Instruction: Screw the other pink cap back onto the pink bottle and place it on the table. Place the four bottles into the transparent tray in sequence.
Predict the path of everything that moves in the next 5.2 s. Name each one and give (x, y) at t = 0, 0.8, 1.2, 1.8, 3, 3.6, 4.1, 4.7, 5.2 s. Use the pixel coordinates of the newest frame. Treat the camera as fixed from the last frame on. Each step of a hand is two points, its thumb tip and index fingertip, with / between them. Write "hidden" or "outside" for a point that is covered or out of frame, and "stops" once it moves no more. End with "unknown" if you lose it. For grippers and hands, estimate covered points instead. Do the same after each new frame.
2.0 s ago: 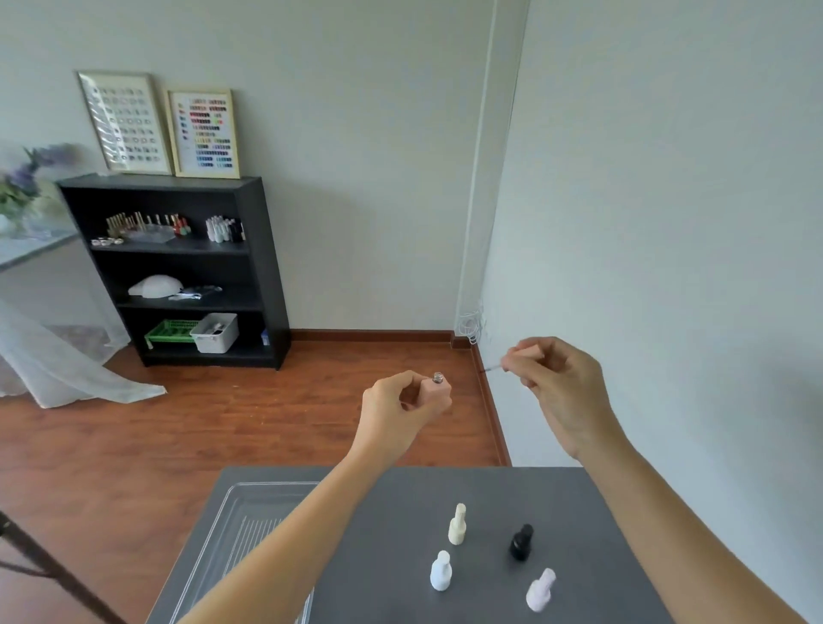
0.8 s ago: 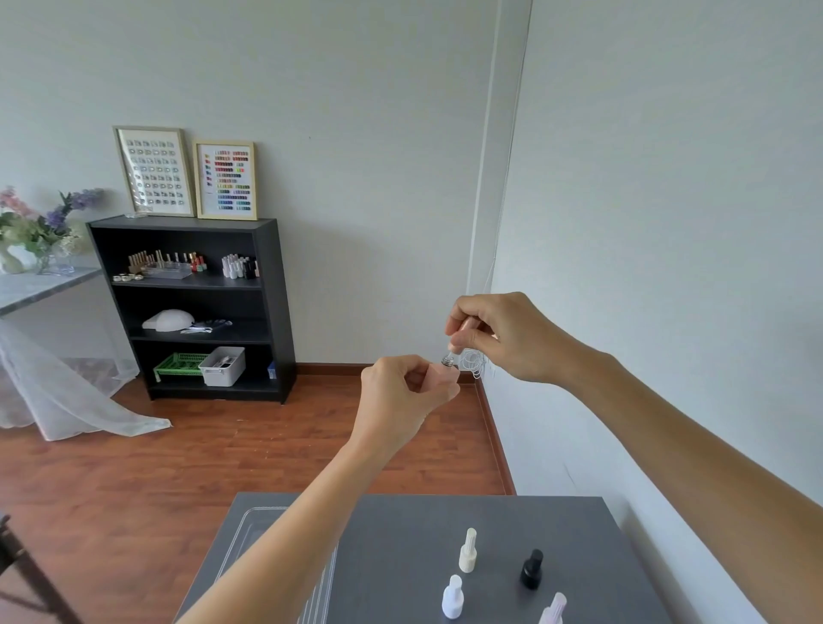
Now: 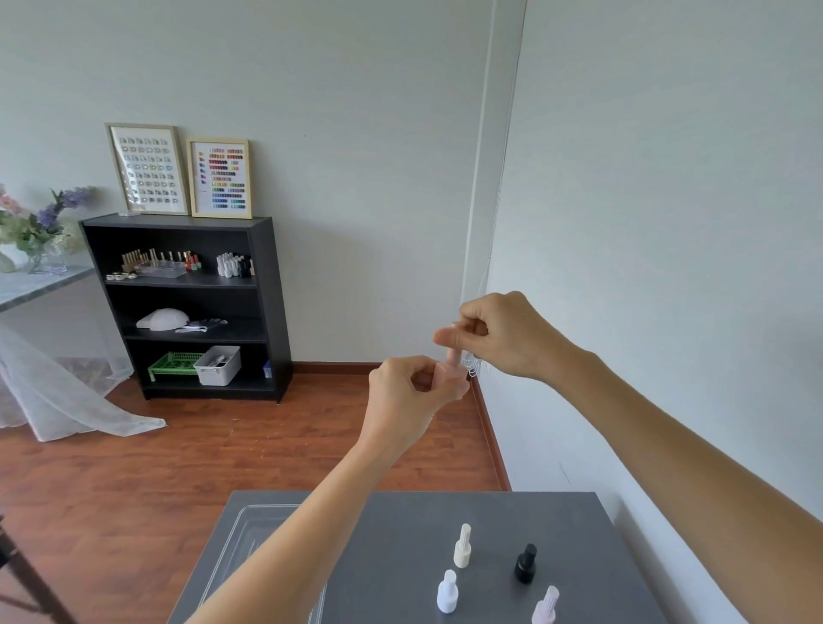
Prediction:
square pink nail polish bottle: (449, 377) (448, 380) (452, 379) (470, 387) (572, 511) (361, 513) (318, 522) stops
pink brush cap: (454, 352) (454, 344) (457, 346) (475, 357) (587, 485) (375, 483) (321, 501) stops
pale lilac-pink nail polish bottle: (545, 607) (545, 607) (545, 607) (545, 607) (545, 576) (315, 511) (291, 520) (302, 519) (303, 521)
left hand: (465, 382)/(451, 387) (465, 382)/(450, 389) (468, 383)/(457, 386) (484, 386)/(469, 404) (530, 568)/(537, 578) (309, 510)/(309, 513) (283, 515)/(288, 515) (299, 514)/(303, 501) (439, 578)/(436, 540)
right hand: (433, 334)/(475, 343) (432, 351)/(452, 336) (447, 347)/(450, 333) (468, 350)/(467, 342) (580, 495)/(584, 490) (373, 486)/(372, 481) (322, 504)/(321, 509) (332, 507)/(330, 490) (447, 523)/(453, 521)

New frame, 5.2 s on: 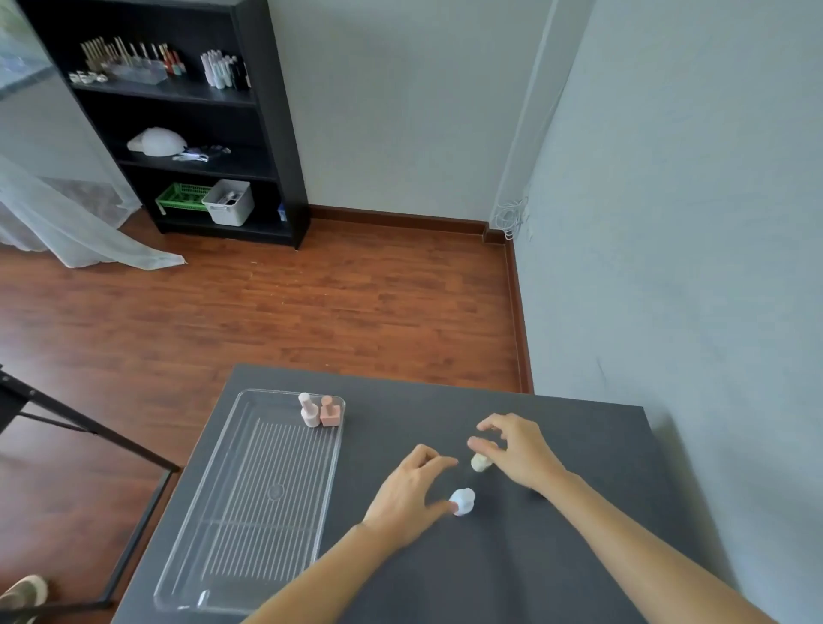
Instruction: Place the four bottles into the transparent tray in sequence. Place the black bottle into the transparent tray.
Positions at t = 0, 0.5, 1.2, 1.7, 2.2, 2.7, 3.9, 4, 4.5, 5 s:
white nail polish bottle: (462, 502) (457, 502) (271, 439) (258, 410) (274, 406) (271, 412) stops
cream nail polish bottle: (481, 461) (484, 463) (328, 422) (284, 407) (287, 405) (289, 412) stops
black nail polish bottle: (555, 480) (555, 480) (555, 480) (555, 480) (555, 480) (555, 480) (389, 451) (334, 436) (247, 418) (247, 411)
left hand: (457, 501)/(457, 457) (453, 505)/(461, 504) (264, 441)/(263, 439) (244, 407)/(254, 401) (262, 404)/(271, 397) (262, 434)/(259, 406) (265, 550)/(254, 512) stops
right hand: (472, 442)/(478, 435) (503, 461)/(497, 459) (334, 416)/(332, 414) (285, 398)/(282, 400) (291, 397)/(288, 400) (313, 393)/(319, 375) (397, 449)/(394, 439) (343, 432)/(337, 422) (245, 410)/(245, 398) (236, 403)/(246, 384)

